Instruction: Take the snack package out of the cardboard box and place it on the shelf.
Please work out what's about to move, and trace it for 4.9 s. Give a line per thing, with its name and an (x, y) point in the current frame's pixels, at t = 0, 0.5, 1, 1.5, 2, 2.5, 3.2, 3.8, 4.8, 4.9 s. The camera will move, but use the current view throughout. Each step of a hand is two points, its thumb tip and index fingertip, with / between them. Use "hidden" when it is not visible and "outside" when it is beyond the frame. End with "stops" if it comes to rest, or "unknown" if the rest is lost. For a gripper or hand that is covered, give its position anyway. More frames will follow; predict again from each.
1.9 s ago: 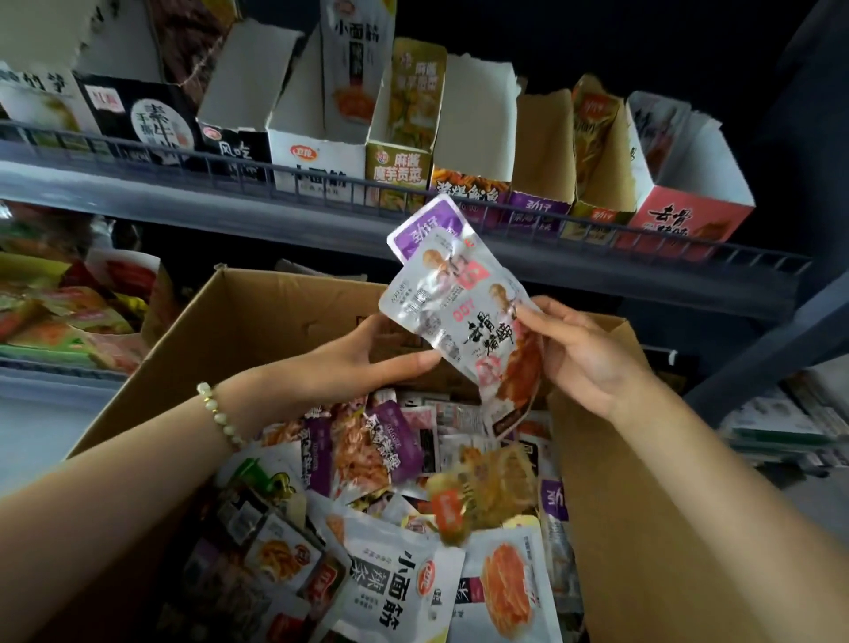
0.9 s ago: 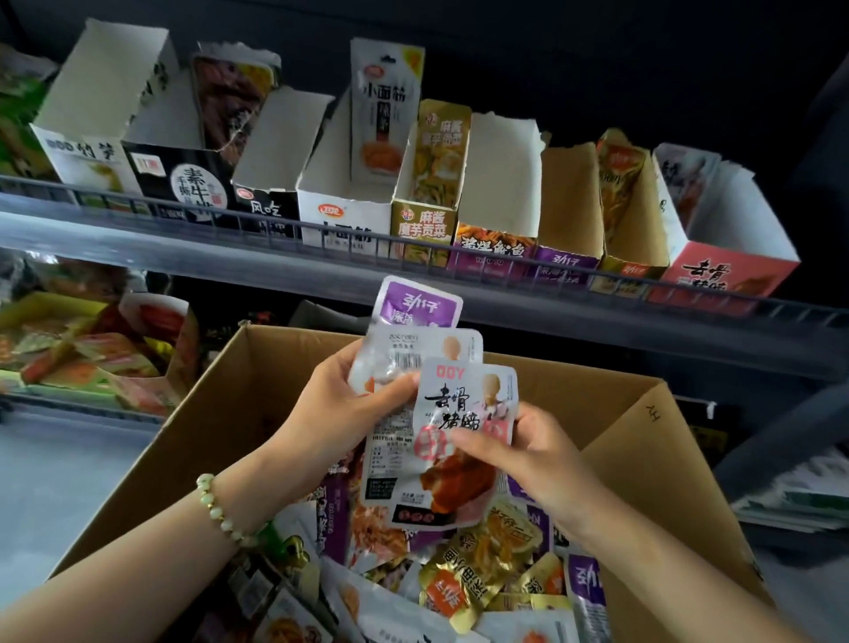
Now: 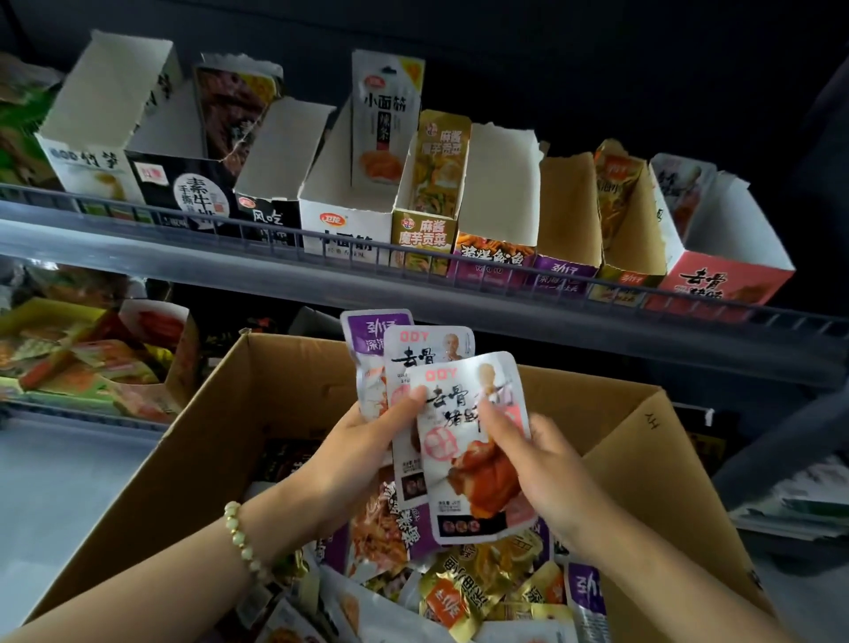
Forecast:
pair of white-pink pork snack packets: (462, 440) (467, 453) (512, 414) (689, 277) (823, 164) (690, 211) (672, 212) (687, 197) stops
purple-white fish snack packet: (378, 365) (413, 400) (430, 384) (576, 213) (640, 146) (623, 190) (623, 195) (606, 153) (561, 207) (557, 205)
left hand: (425, 390)/(448, 389) (475, 470)/(482, 436) (484, 459)/(482, 418) (637, 291)/(625, 255) (697, 165)/(673, 155) (683, 222)/(661, 207) (667, 209)/(654, 200) (635, 205)/(622, 190) (546, 222)/(557, 143) (542, 224)/(557, 149)
right hand: (476, 410)/(466, 428) (481, 417)/(504, 382) (543, 364)/(552, 348) (748, 266)/(705, 228) (831, 173)/outside (693, 215)/(704, 181) (680, 207)/(684, 156) (630, 114)/(622, 90) (574, 167)/(568, 156) (570, 168)/(563, 159)

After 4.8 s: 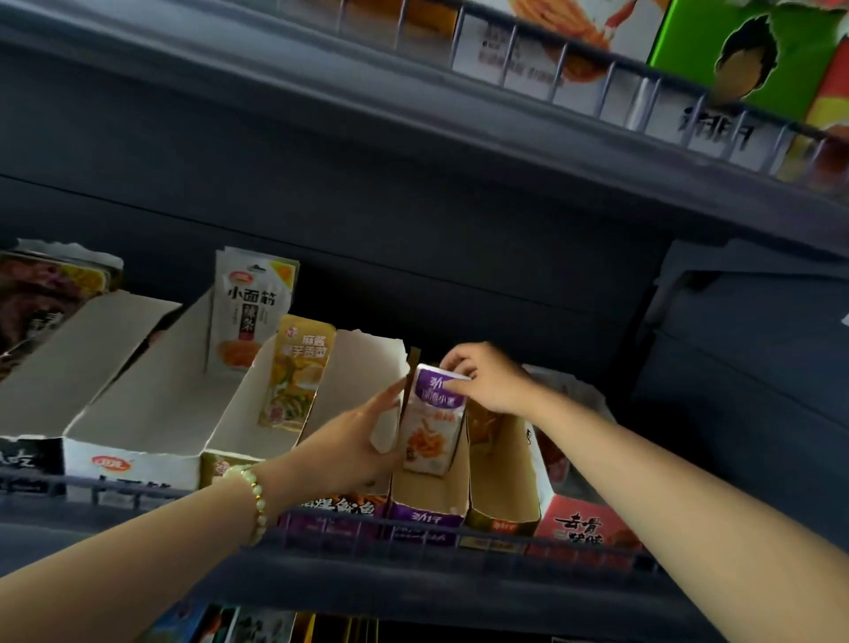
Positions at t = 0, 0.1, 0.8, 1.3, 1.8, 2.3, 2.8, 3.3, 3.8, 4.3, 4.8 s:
purple-white fish snack packet: (432, 420) (429, 416) (428, 399) stops
left hand: (408, 452)/(416, 368) (405, 453)/(416, 373) (405, 457)/(411, 379) (352, 565)/(353, 455) outside outside outside outside outside outside outside
right hand: (441, 382)/(436, 369) (438, 382)/(431, 371) (443, 360)/(441, 343) (434, 515)/(426, 458) outside outside outside outside outside outside outside

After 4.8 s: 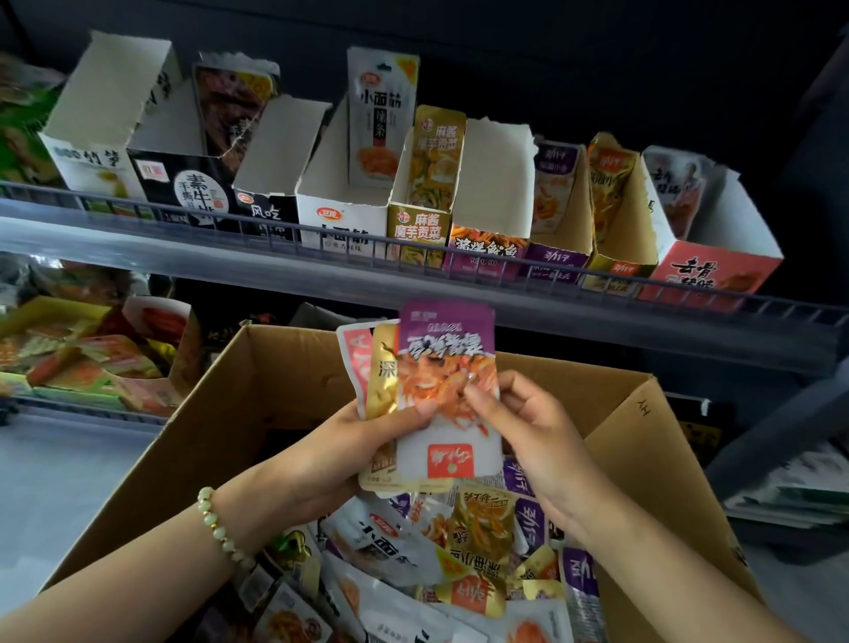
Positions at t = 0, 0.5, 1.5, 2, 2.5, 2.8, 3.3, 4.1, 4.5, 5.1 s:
purple squid snack packet: (448, 391) (465, 442) (526, 241) (536, 92) (491, 161) (489, 160) (492, 159) (502, 168) stops
gold fish snack packet: (382, 404) (382, 381) (366, 230) (394, 86) (395, 80) (401, 90) (393, 90) (427, 122) (519, 106) (665, 85)
white-pink pork snack packet: (356, 365) (339, 347) (306, 217) (346, 90) (349, 85) (355, 94) (345, 94) (383, 127) (461, 147) (493, 139)
left hand: (434, 410)/(449, 405) (413, 385)/(430, 390) (387, 231)/(398, 240) (415, 102)/(418, 124) (427, 91)/(406, 121) (420, 100)/(411, 120) (407, 103)/(406, 116) (440, 137)/(434, 155) (510, 165)/(496, 167) (519, 147)/(515, 143)
right hand: (470, 394)/(465, 394) (470, 407)/(480, 409) (568, 245)/(548, 242) (554, 73)/(558, 81) (494, 136)/(499, 136) (491, 131)/(495, 127) (496, 134)/(502, 125) (472, 81)/(465, 91) (524, 105)/(520, 100) (671, 75)/(672, 61)

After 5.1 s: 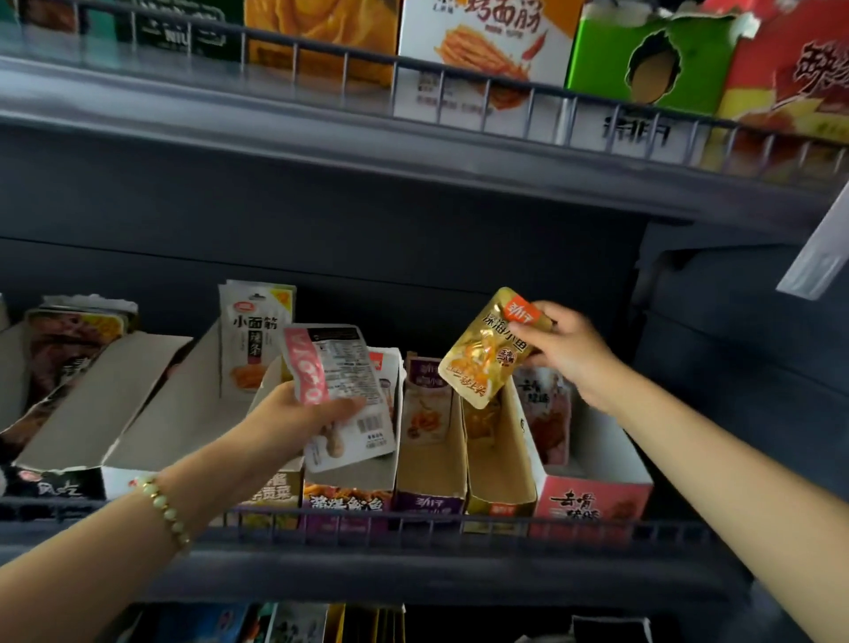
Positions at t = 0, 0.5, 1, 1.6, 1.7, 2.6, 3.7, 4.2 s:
gold fish snack packet: (492, 346) (487, 346) (486, 412) (487, 399) stops
white-pink pork snack packet: (338, 396) (352, 393) (389, 400) (382, 416) (386, 416) (409, 375) (538, 419) (541, 416)
left hand: (366, 404)/(364, 396) (381, 402)/(380, 389) (433, 427)/(416, 395) (396, 389)/(399, 401) (394, 384)/(393, 399) (403, 361)/(426, 381) (560, 466)/(547, 469) (559, 462)/(553, 448)
right hand: (505, 324)/(504, 311) (492, 322)/(492, 306) (480, 390)/(476, 379) (458, 360)/(457, 353) (432, 370)/(423, 375) (421, 416)/(414, 398) (560, 401)/(565, 392) (568, 389)/(569, 361)

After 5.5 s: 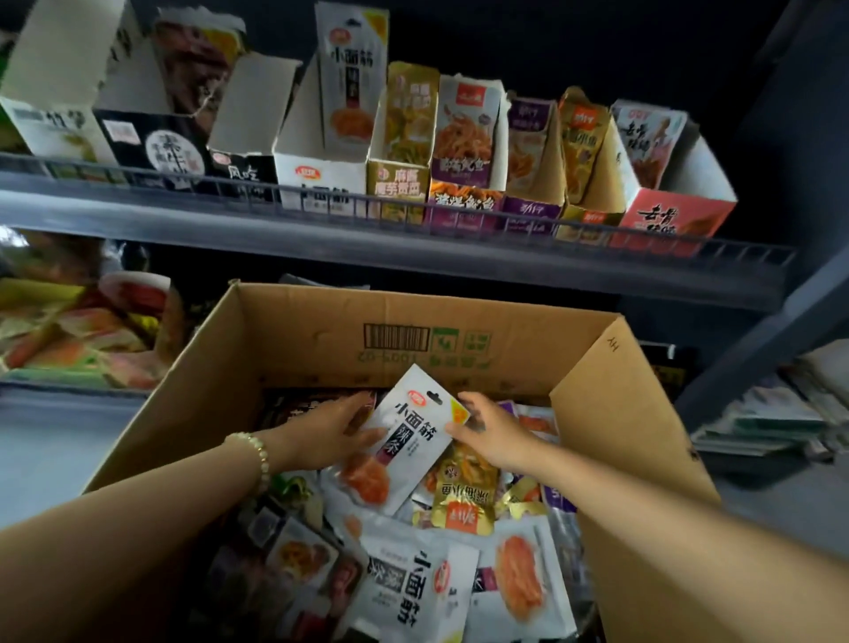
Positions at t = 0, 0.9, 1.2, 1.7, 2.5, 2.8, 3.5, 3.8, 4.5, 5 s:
white spicy gluten packet: (398, 441) (338, 397) (335, 379) (384, 396) (357, 317) (349, 293) (426, 365) (422, 398) (426, 195) outside
white spicy gluten packet: (405, 577) (402, 581) (443, 517) (454, 474) (327, 301) (311, 292) (420, 363) (419, 397) (419, 187) outside
white spicy gluten packet: (511, 579) (511, 579) (561, 540) (581, 475) (468, 385) (501, 283) (442, 368) (427, 400) (437, 195) outside
left hand: (392, 430)/(380, 406) (351, 404)/(342, 406) (348, 375)/(340, 376) (404, 385)/(402, 391) (356, 313)/(356, 301) (345, 285)/(341, 277) (420, 380)/(408, 319) (414, 428)/(404, 361) (387, 211)/(389, 173) (296, 106)/(296, 83)
right hand: (441, 423)/(453, 393) (421, 582)/(424, 528) (478, 508)/(484, 485) (495, 453)/(498, 434) (493, 350)/(489, 333) (552, 281)/(531, 265) (436, 367)/(443, 347) (421, 395)/(446, 360) (425, 210)/(428, 165) (358, 8)/outside

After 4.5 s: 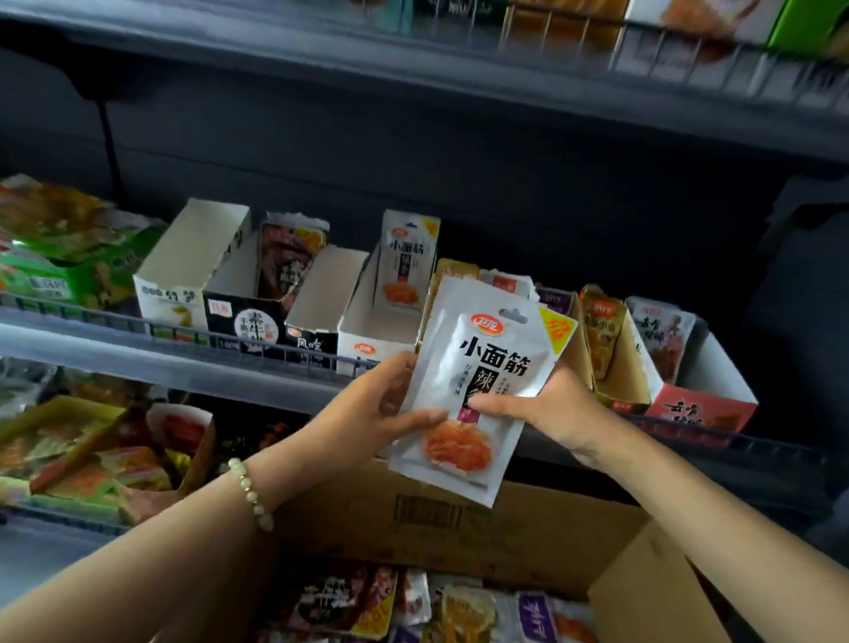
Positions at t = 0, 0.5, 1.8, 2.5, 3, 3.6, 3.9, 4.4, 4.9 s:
white spicy gluten packet: (471, 386) (430, 221) (402, 260) (398, 269) stops
white spicy gluten packet: (467, 383) (427, 220) (401, 260) (398, 269) stops
white spicy gluten packet: (483, 394) (436, 223) (403, 261) (398, 272) stops
bunch of purple-white fish packets: outside outside outside outside outside outside outside outside (474, 605)
left hand: (442, 411)/(443, 373) (366, 299)/(366, 276) (376, 307)/(351, 306) (380, 297)/(372, 280) (406, 423)/(406, 359) (409, 621)/(385, 561) (389, 637)/(382, 576) (416, 630)/(394, 572) (456, 618)/(435, 496)
right hand: (473, 408)/(476, 365) (424, 234)/(435, 216) (418, 236)/(419, 222) (447, 241)/(447, 219) (506, 455)/(488, 401) (490, 637)/(505, 581) outside/(513, 579) outside/(502, 628) (487, 557)/(487, 534)

